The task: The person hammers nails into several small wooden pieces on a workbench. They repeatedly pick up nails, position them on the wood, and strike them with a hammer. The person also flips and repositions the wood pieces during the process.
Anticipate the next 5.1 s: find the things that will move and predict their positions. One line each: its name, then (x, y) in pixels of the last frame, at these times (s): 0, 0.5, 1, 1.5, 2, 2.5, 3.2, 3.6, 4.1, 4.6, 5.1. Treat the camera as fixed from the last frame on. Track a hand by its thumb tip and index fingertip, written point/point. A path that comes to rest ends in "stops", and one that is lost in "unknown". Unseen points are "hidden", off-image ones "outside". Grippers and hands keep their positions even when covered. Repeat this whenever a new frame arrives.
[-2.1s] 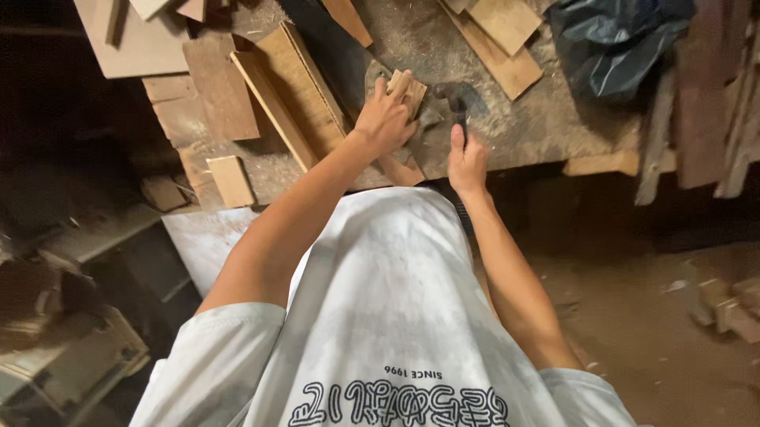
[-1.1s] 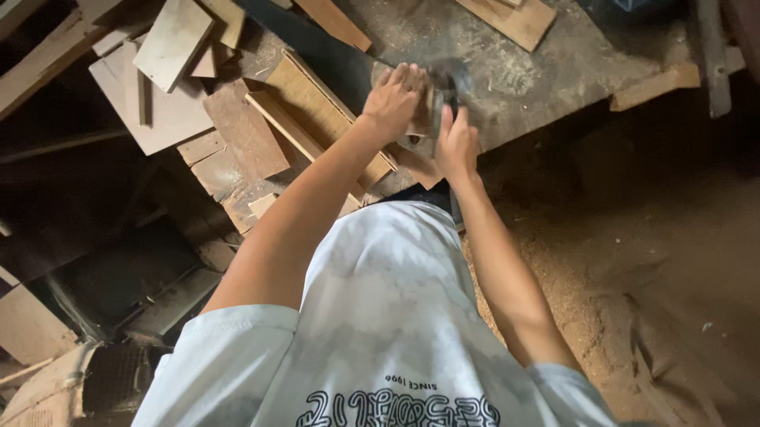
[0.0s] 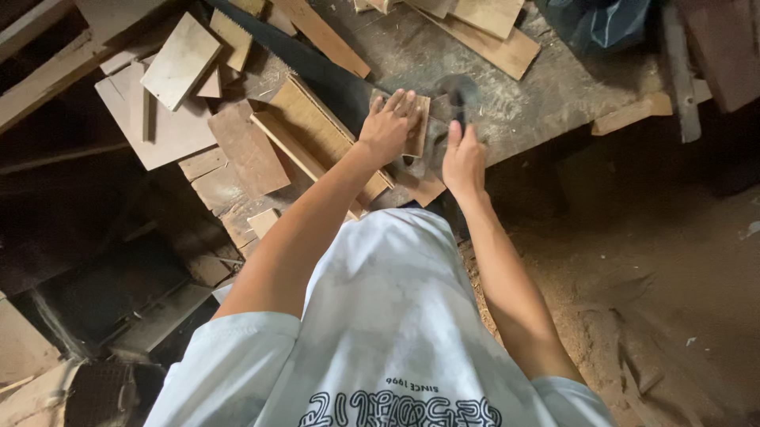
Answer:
black-handled claw hammer: (458, 126) (468, 124) (461, 133) (456, 130) (448, 130) (463, 116) (446, 92) (448, 87) (454, 108) (455, 111) (452, 103)
left hand: (407, 135)/(416, 107) (407, 133)/(417, 110) (409, 135)/(420, 107) (405, 140)/(413, 117) (405, 139)/(409, 123) (410, 137)/(410, 123) (414, 135)/(417, 125) (415, 137)/(418, 126) (408, 134)/(408, 110) (396, 112)/(394, 100) (405, 117)/(397, 109)
right hand: (449, 126)/(453, 134) (460, 123)/(463, 128) (454, 137)/(461, 141) (450, 129)/(457, 140) (441, 132)/(448, 141) (459, 114)/(467, 122) (436, 89)/(458, 92) (439, 89)/(464, 92) (447, 112)/(463, 119) (448, 111)/(460, 120) (444, 96)/(458, 108)

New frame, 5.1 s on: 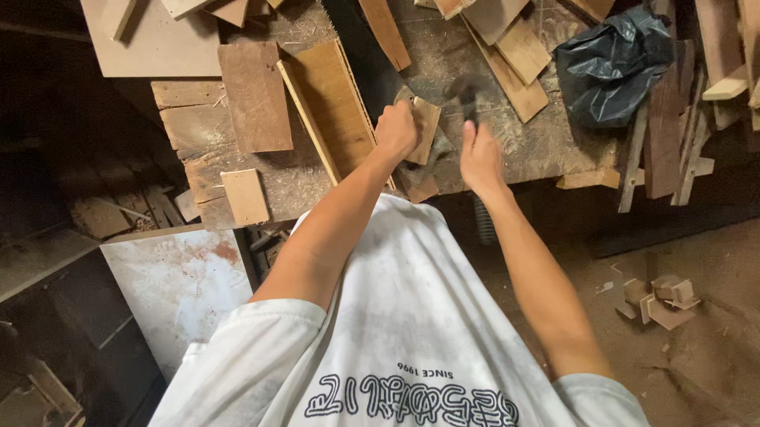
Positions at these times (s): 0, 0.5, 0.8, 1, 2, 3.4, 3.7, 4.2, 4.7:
black-handled claw hammer: (471, 130) (466, 137) (463, 138) (470, 137) (478, 143) (469, 143) (486, 145) (481, 155) (495, 161)
left hand: (416, 124)/(409, 114) (413, 121)/(409, 114) (418, 121)/(410, 114) (414, 121)/(409, 113) (426, 119)/(409, 109) (426, 117)/(411, 114) (426, 115)/(409, 111) (421, 111)/(408, 103) (420, 86)/(420, 105)
right hand: (470, 123)/(473, 136) (460, 132)/(465, 144) (460, 137)/(465, 144) (466, 135)/(470, 139) (476, 131)/(465, 148) (460, 134)/(455, 152) (483, 139)/(476, 154) (476, 151)/(471, 164) (484, 159)/(494, 163)

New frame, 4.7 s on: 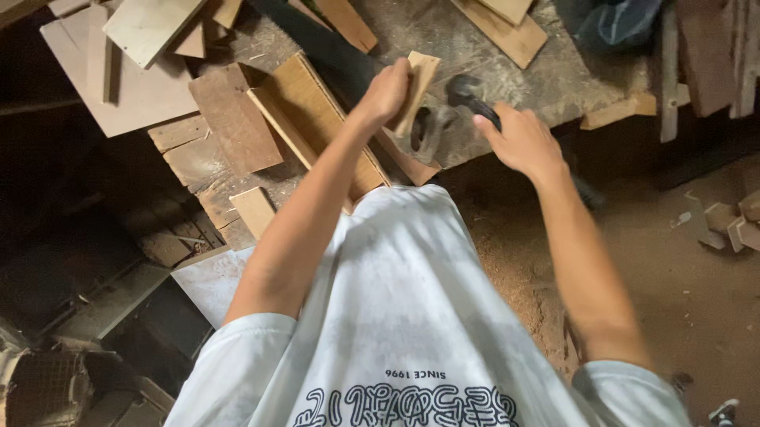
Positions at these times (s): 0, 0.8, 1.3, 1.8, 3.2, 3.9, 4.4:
black-handled claw hammer: (494, 121) (505, 95) (510, 103) (505, 132) (498, 125) (494, 70) (466, 81)
small light wooden piece with nails: (414, 91) (414, 108) (430, 95) (428, 122) (425, 119) (407, 73) (418, 87)
left hand: (402, 61)/(409, 82) (414, 84)/(422, 100) (443, 101)/(431, 90) (418, 78)/(430, 106) (412, 82)/(428, 105) (385, 53)/(391, 71) (406, 75)/(401, 86)
right hand: (480, 121)/(495, 124) (479, 103)/(497, 98) (488, 117)/(503, 106) (487, 143)/(497, 133) (486, 133)/(498, 119) (475, 74)/(489, 71) (456, 82)/(468, 83)

